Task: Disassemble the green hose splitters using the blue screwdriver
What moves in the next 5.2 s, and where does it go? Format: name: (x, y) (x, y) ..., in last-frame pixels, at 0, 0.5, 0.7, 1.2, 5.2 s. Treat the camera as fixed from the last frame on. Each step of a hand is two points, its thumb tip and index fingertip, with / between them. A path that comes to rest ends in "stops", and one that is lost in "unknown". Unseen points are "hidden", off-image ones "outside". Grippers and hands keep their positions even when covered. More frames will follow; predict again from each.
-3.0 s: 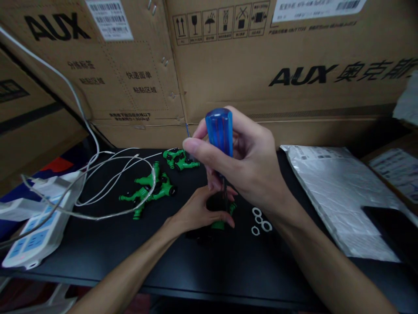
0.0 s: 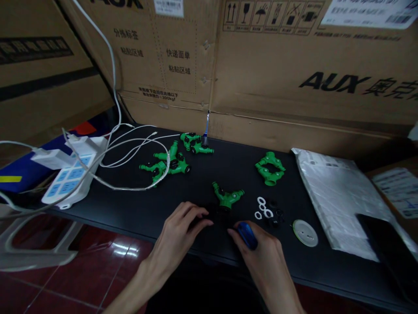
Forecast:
blue-handled screwdriver: (246, 234) (318, 211) (324, 146) (275, 136) (224, 107)
green Y-shaped hose splitter: (227, 198) (228, 198) (230, 198) (231, 197) (242, 192)
left hand: (209, 222)/(210, 215) (220, 202)/(218, 186) (228, 197)/(231, 187) (229, 195)/(230, 187) (235, 169)/(235, 173)
right hand: (232, 226)/(232, 227) (324, 181)/(286, 200) (401, 71)/(325, 133) (314, 83)/(275, 130) (361, 208)/(346, 195)

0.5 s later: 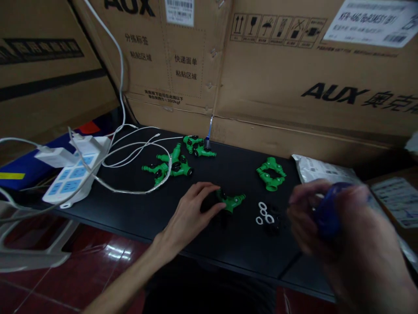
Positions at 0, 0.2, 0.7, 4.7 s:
blue-handled screwdriver: (327, 218) (334, 155) (284, 142) (231, 112)
green Y-shaped hose splitter: (231, 202) (232, 202) (233, 200) (245, 196)
left hand: (223, 206)/(222, 189) (231, 200)/(234, 191) (232, 199)/(233, 191) (239, 173)/(238, 178)
right hand: (333, 188)/(293, 205) (408, 89)/(336, 143) (323, 94)/(285, 137) (365, 216)/(349, 203)

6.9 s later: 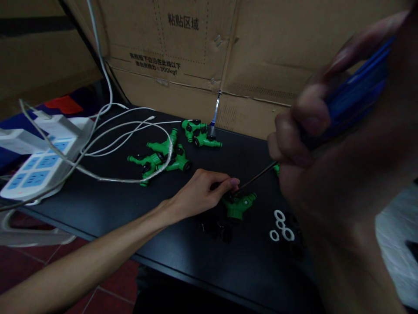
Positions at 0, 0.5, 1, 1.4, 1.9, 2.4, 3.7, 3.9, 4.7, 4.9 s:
left hand: (239, 182)/(238, 195) (231, 202)/(242, 200) (233, 203)/(238, 197) (234, 199)/(238, 195) (231, 193)/(235, 197) (232, 193)/(240, 195) (235, 193)/(237, 197) (230, 188)/(238, 197) (232, 206)/(235, 192) (231, 199)/(239, 198)

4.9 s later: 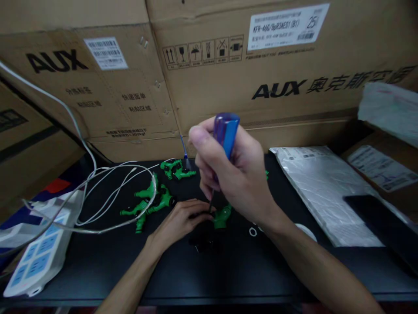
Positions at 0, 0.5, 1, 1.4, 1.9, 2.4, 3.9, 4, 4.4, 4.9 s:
blue-handled screwdriver: (223, 148) (254, 217) (206, 226) (204, 227) (220, 225) (216, 227) hidden (328, 219) (289, 203) (293, 203)
left hand: (210, 217)/(217, 213) (202, 200)/(205, 201) (195, 225)/(199, 229) (191, 225)/(198, 230) (191, 234)/(197, 231) (195, 237)/(199, 230) (212, 185)/(215, 184) (213, 181)/(217, 182) (223, 198)/(223, 196) (226, 209)/(229, 203)
right hand: (189, 129)/(197, 142) (226, 213)/(227, 216) (193, 231)/(193, 225) (192, 233)/(190, 235) (195, 237)/(197, 226) (195, 235)/(198, 229) unknown

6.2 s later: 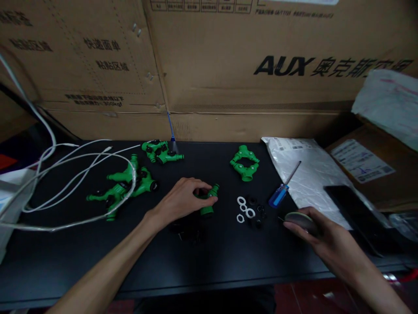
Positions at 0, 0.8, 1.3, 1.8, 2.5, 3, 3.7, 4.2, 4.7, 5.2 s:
green Y-shaped hose splitter: (206, 202) (206, 180) (212, 185) (215, 188) (214, 190) (212, 196) (215, 198) (211, 198) stops
round pin badge: (300, 222) (241, 167) (240, 168) (242, 170) (240, 172) (239, 175) (239, 178) (237, 185) (235, 192) (237, 198)
left hand: (218, 199)/(214, 191) (205, 166)/(213, 167) (216, 175)/(220, 171) (217, 177)/(224, 174) (216, 178)/(226, 175) (216, 176)/(223, 182) (219, 186)/(225, 184) (215, 181)/(221, 180) (211, 178)/(221, 173) (214, 178)/(226, 178)
right hand: (288, 223)/(296, 221) (223, 169)/(223, 170) (222, 173)/(226, 175) (221, 178)/(228, 178) (221, 174)/(223, 176) (220, 175)/(222, 182) (220, 178)/(221, 180) (220, 181)/(218, 181) (226, 189)/(211, 181) (233, 195)/(215, 183)

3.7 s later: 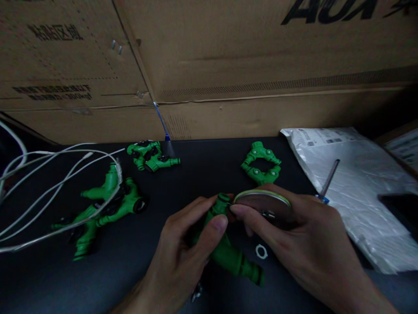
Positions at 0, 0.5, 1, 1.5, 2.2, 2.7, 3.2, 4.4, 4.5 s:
green Y-shaped hose splitter: (223, 246) (217, 250) (217, 252) (213, 257) (207, 257) (215, 249) (215, 263) (222, 243) (222, 244)
round pin badge: (263, 206) (259, 217) (257, 235) (259, 241) (249, 241) (257, 235) (257, 254) (257, 237) (257, 235)
left hand: (228, 218)/(238, 211) (222, 210)/(231, 204) (216, 207)/(232, 195) (220, 207)/(239, 203) (216, 201)/(227, 230) (214, 207)/(231, 194) (215, 212)/(233, 207) (210, 212)/(224, 203) (211, 212)/(224, 204)
right hand: (230, 206)/(232, 213) (230, 211)/(226, 213) (241, 226)/(215, 217) (252, 233)/(223, 216) (244, 237)/(217, 217) (246, 228)/(220, 214) (250, 249)/(218, 226) (233, 229)/(210, 218) (233, 223)/(218, 215)

